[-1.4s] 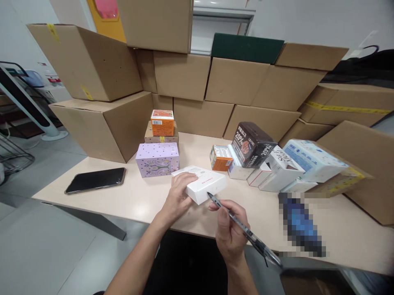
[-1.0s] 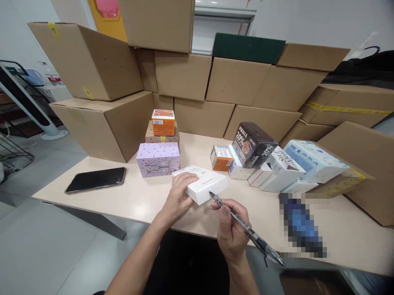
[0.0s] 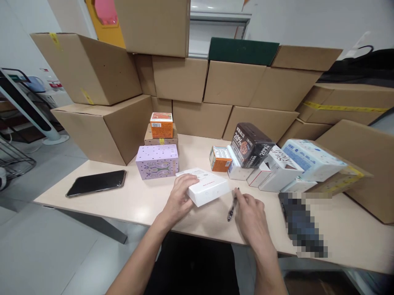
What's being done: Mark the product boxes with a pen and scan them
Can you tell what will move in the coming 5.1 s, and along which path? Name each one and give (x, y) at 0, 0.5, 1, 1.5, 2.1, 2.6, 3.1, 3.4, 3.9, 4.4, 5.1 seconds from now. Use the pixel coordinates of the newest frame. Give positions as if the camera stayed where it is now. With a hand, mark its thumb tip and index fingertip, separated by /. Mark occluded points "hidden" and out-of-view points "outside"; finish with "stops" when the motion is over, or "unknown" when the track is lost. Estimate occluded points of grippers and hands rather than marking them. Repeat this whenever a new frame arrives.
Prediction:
white power bank box: (206, 186) (206, 185) (208, 181) (189, 163) (190, 167) (189, 172) (183, 172) (182, 172) (181, 173) (181, 172) (193, 171)
black handheld scanner: (302, 224) (299, 217) (270, 218) (235, 203) (213, 204) (213, 211) (205, 207) (203, 204) (202, 204) (204, 203) (227, 204)
left hand: (196, 194)/(200, 182) (194, 193)/(199, 180) (194, 188)/(196, 174) (183, 172)/(178, 160) (183, 177)/(174, 158) (190, 185)/(179, 166) (188, 191)/(177, 165) (185, 189)/(176, 165) (185, 189)/(177, 166) (186, 190)/(177, 166) (188, 188)/(177, 164)
right hand: (245, 206)/(239, 192) (282, 216)/(310, 220) (261, 225)/(285, 213) (225, 217)/(247, 197) (206, 218)/(231, 198) (203, 219)/(231, 206) (195, 216)/(227, 203) (193, 214)/(227, 201) (194, 213)/(226, 200) (194, 213)/(227, 200) (211, 216)/(248, 203)

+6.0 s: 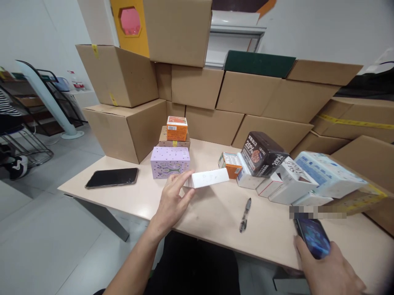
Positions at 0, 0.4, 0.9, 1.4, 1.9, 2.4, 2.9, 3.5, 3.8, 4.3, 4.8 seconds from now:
white power bank box: (208, 178) (201, 161) (172, 139) stops
small orange box: (230, 165) (230, 165) (230, 165) (230, 165) (234, 164) (219, 180) (219, 178) (216, 178) (218, 179) (220, 185) (222, 182)
left hand: (191, 188)/(195, 171) (187, 168)/(178, 162) (155, 150)/(146, 141) (151, 156)/(140, 145) (239, 177)/(240, 160) (222, 193)/(222, 180) (213, 185)/(216, 173) (212, 185)/(205, 174) (212, 194)/(211, 180) (204, 183)/(202, 175) (210, 183)/(210, 173)

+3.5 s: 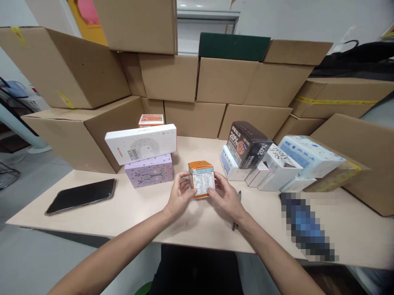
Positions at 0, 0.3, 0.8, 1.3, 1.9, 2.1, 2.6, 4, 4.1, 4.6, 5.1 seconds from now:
black and clear pen: (238, 201) (238, 201) (238, 201) (238, 201) (238, 201) (238, 201) (238, 200) (233, 204) (235, 205) (232, 210) (234, 194)
black handheld scanner: (307, 225) (307, 225) (307, 225) (307, 225) (307, 225) (307, 225) (307, 225) (307, 225) (307, 225) (307, 225) (297, 216)
small orange box: (202, 179) (205, 179) (207, 186) (208, 183) (210, 187) (207, 185) (204, 183) (207, 186) stops
left hand: (198, 188)/(190, 175) (200, 197)/(197, 182) (189, 186)/(187, 177) (196, 187)/(195, 174) (204, 198)/(199, 170) (199, 185)/(196, 170) (195, 181)/(192, 170) (203, 191)/(195, 170) stops
right hand: (209, 188)/(210, 173) (203, 194)/(216, 170) (214, 182)/(211, 172) (219, 176)/(214, 178) unknown

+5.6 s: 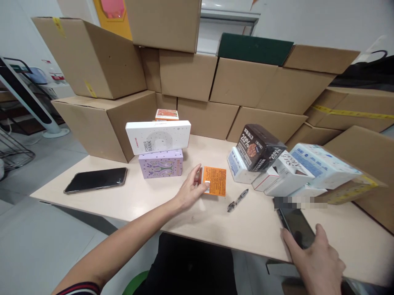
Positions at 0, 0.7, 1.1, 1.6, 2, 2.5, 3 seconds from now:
black handheld scanner: (297, 225) (224, 192) (222, 187) (220, 184) (219, 180) stops
small orange box: (213, 180) (206, 172) (202, 174) (200, 169) (199, 167) stops
left hand: (208, 182)/(200, 164) (208, 175)/(203, 159) (198, 173)/(198, 165) (203, 180)/(208, 174) (203, 183)/(208, 170) stops
right hand: (283, 225)/(318, 227) (214, 205)/(241, 192) (212, 199)/(239, 186) (211, 195)/(238, 182) (210, 192)/(238, 179) (206, 190)/(232, 180) (205, 191)/(231, 179)

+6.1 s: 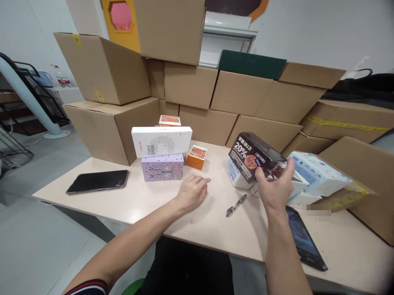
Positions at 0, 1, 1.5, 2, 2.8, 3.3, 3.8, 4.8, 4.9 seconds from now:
black and clear pen: (236, 206) (236, 206) (236, 206) (236, 206) (236, 206) (236, 206) (236, 206) (245, 188) (260, 187)
dark brown 20% box: (255, 158) (214, 181) (215, 186) (212, 188) (216, 187) (220, 190) (213, 198) stops
left hand: (205, 187)/(210, 181) (191, 166)/(195, 165) (192, 166)/(197, 167) (199, 170)/(196, 165) (202, 174)/(198, 158) (210, 179)/(205, 169) (205, 179)/(202, 172) (209, 192)/(217, 189) (209, 191)/(217, 190)
right hand: (257, 167)/(289, 156) (228, 197)/(232, 177) (223, 202)/(228, 178) (229, 194)/(229, 178) unknown

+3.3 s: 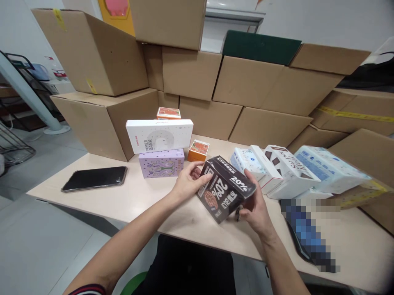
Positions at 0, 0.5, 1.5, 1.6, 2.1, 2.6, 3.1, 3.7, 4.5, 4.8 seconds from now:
black and clear pen: (238, 215) (238, 215) (253, 188) (273, 189) (243, 173) (236, 173) (239, 173) (249, 204) stops
black handheld scanner: (308, 234) (308, 234) (308, 234) (308, 234) (308, 234) (308, 234) (308, 234) (308, 234) (300, 224) (282, 225)
dark brown 20% box: (224, 188) (216, 196) stops
left hand: (212, 176)/(207, 165) (207, 175)/(203, 168) (211, 190)/(220, 186) (211, 189)/(220, 188) (213, 187)/(218, 186) (213, 186)/(217, 188) (213, 186)/(218, 187) (213, 182)/(217, 187) (209, 178)/(217, 187) (209, 178)/(215, 186)

